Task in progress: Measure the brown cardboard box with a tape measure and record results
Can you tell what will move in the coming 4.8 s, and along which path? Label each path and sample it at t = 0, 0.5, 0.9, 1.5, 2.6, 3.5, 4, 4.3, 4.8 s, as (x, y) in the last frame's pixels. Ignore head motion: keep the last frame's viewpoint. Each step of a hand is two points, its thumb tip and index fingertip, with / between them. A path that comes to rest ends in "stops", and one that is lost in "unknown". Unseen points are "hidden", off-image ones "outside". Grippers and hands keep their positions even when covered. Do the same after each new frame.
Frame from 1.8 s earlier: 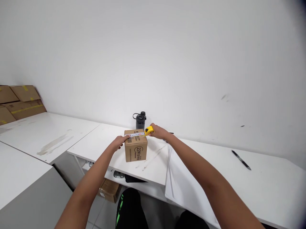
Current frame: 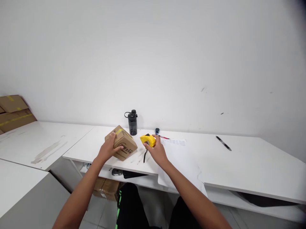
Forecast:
yellow tape measure: (149, 140) (128, 138) (130, 136) (143, 137) (166, 158) stops
small brown cardboard box with yellow tape: (122, 143) (127, 152) (127, 148) stops
red pen: (164, 137) (164, 137) (164, 137) (164, 137) (164, 137) (164, 137) (174, 139) (173, 141) (173, 141)
left hand: (123, 148)/(117, 134) (115, 149)/(110, 144) (118, 135)/(115, 131) (120, 141)/(117, 145) (167, 152)/(167, 155) stops
right hand: (146, 144)/(152, 136) (129, 142)/(125, 132) (133, 141)/(129, 129) (145, 141)/(142, 131) (174, 145)/(176, 138) (168, 138)/(167, 138) (171, 133)/(169, 137) (169, 136)/(169, 142) (169, 138)/(171, 143)

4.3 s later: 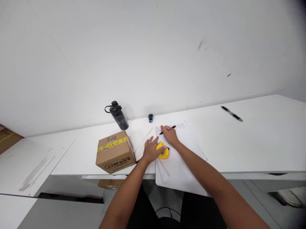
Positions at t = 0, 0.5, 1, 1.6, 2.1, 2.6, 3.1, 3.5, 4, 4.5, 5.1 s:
yellow tape measure: (163, 151) (163, 151) (164, 152) (164, 151) (163, 151) (163, 151) (163, 151) (163, 151) (161, 152) (158, 189) (130, 216)
red pen: (167, 130) (167, 130) (167, 130) (168, 130) (168, 130) (169, 130) (172, 129) (169, 131) (160, 133) stops
left hand: (164, 146)/(163, 149) (164, 146)/(162, 150) (164, 146)/(162, 150) (163, 146)/(162, 150) (164, 145)/(162, 149) (164, 145)/(162, 149) (164, 145)/(163, 148) (164, 145)/(164, 148) (163, 146)/(160, 150) (150, 206)/(146, 175) outside/(105, 223)
right hand: (162, 126)/(163, 133) (161, 128)/(165, 133) (162, 127)/(165, 133) (163, 127)/(165, 133) (164, 127)/(165, 133) (165, 127)/(166, 133) (168, 123)/(166, 128) (171, 128)/(167, 124) (167, 125)/(164, 121) (157, 215)/(147, 169) (142, 219)/(128, 198)

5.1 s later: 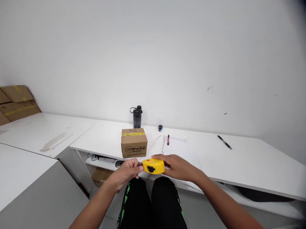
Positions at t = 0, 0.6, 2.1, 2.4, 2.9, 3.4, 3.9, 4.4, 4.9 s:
yellow tape measure: (153, 166) (155, 130) (151, 132) (165, 169) (170, 170) (155, 204) (156, 202) (147, 176) (140, 168)
left hand: (143, 167)/(136, 168) (120, 135)/(116, 136) (126, 131)/(123, 135) (157, 173)/(163, 169) (174, 171)/(170, 160) (158, 199)/(153, 190) (156, 184)/(156, 186) (136, 123)/(133, 128) (135, 127)/(133, 130)
right hand: (160, 170)/(151, 159) (158, 132)/(156, 131) (154, 138)/(153, 133) (172, 171)/(168, 160) (176, 175)/(173, 169) (157, 223)/(154, 191) (156, 221)/(153, 192) (148, 187)/(149, 166) (143, 175)/(145, 159)

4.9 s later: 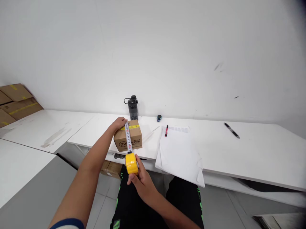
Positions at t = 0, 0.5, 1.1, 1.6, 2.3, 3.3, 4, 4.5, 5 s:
yellow tape measure: (131, 163) (129, 141) (150, 172) (147, 170) (152, 147) stops
red pen: (166, 130) (166, 130) (166, 130) (166, 130) (168, 128) (178, 130) (174, 131) stops
left hand: (128, 121)/(127, 123) (128, 119)/(128, 122) (150, 143)/(151, 145) (146, 157)/(156, 163) (164, 143)/(161, 138) stops
right hand: (130, 173)/(135, 154) (127, 146)/(132, 137) (161, 182)/(154, 161) (157, 174)/(152, 164) (168, 127)/(167, 125) (171, 127)/(170, 132) (168, 129)/(167, 134) stops

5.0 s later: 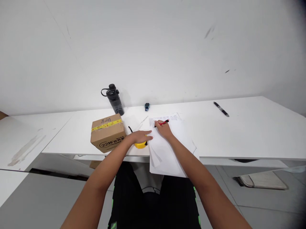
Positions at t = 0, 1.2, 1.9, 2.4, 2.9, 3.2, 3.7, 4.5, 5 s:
yellow tape measure: (141, 144) (141, 144) (139, 149) (117, 169) (122, 142) (130, 123) (124, 122) (110, 149) (109, 146)
red pen: (162, 123) (163, 123) (156, 126) (154, 130) stops
left hand: (154, 138)/(151, 131) (154, 138)/(152, 131) (144, 142)/(145, 140) (99, 157)/(108, 155) (82, 140)/(84, 146) (88, 129)/(87, 139) (88, 131)/(90, 138) (106, 116)/(105, 119) (107, 117)/(106, 122)
right hand: (156, 121)/(157, 127) (157, 122)/(158, 128) (158, 128)/(158, 119) (111, 184)/(117, 144) (122, 149)/(124, 134) (130, 127)/(130, 116) (125, 128)/(125, 115) (100, 159)/(103, 143) (100, 155)/(103, 140)

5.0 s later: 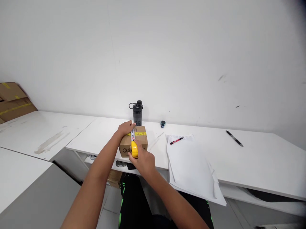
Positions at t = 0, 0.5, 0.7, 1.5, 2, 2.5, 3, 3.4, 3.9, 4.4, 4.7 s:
yellow tape measure: (134, 149) (144, 146) (149, 149) (124, 130) (125, 134) (154, 138) (150, 138) (149, 138) (120, 134) (182, 162) (207, 193)
small brown cardboard box with yellow tape: (133, 141) (133, 141) (132, 141) (127, 150) (133, 152) (132, 148) (132, 148) (132, 148) (132, 152) (134, 137) (143, 135)
left hand: (136, 123)/(133, 128) (142, 126)/(136, 132) (145, 133)/(144, 137) (111, 139)/(115, 134) (119, 142)/(118, 135) (118, 142)/(118, 135) (119, 141)/(118, 135) (119, 141)/(118, 135) (118, 141)/(117, 135) (122, 132)/(117, 128) (180, 181)/(172, 161)
right hand: (131, 153)/(135, 141) (141, 151)/(149, 140) (146, 153)/(153, 146) (122, 135)/(124, 126) (124, 140)/(123, 131) (154, 145)/(153, 136) (148, 144)/(148, 135) (148, 144)/(147, 133) (118, 139)/(119, 130) (177, 168)/(183, 155) (216, 195)/(200, 182)

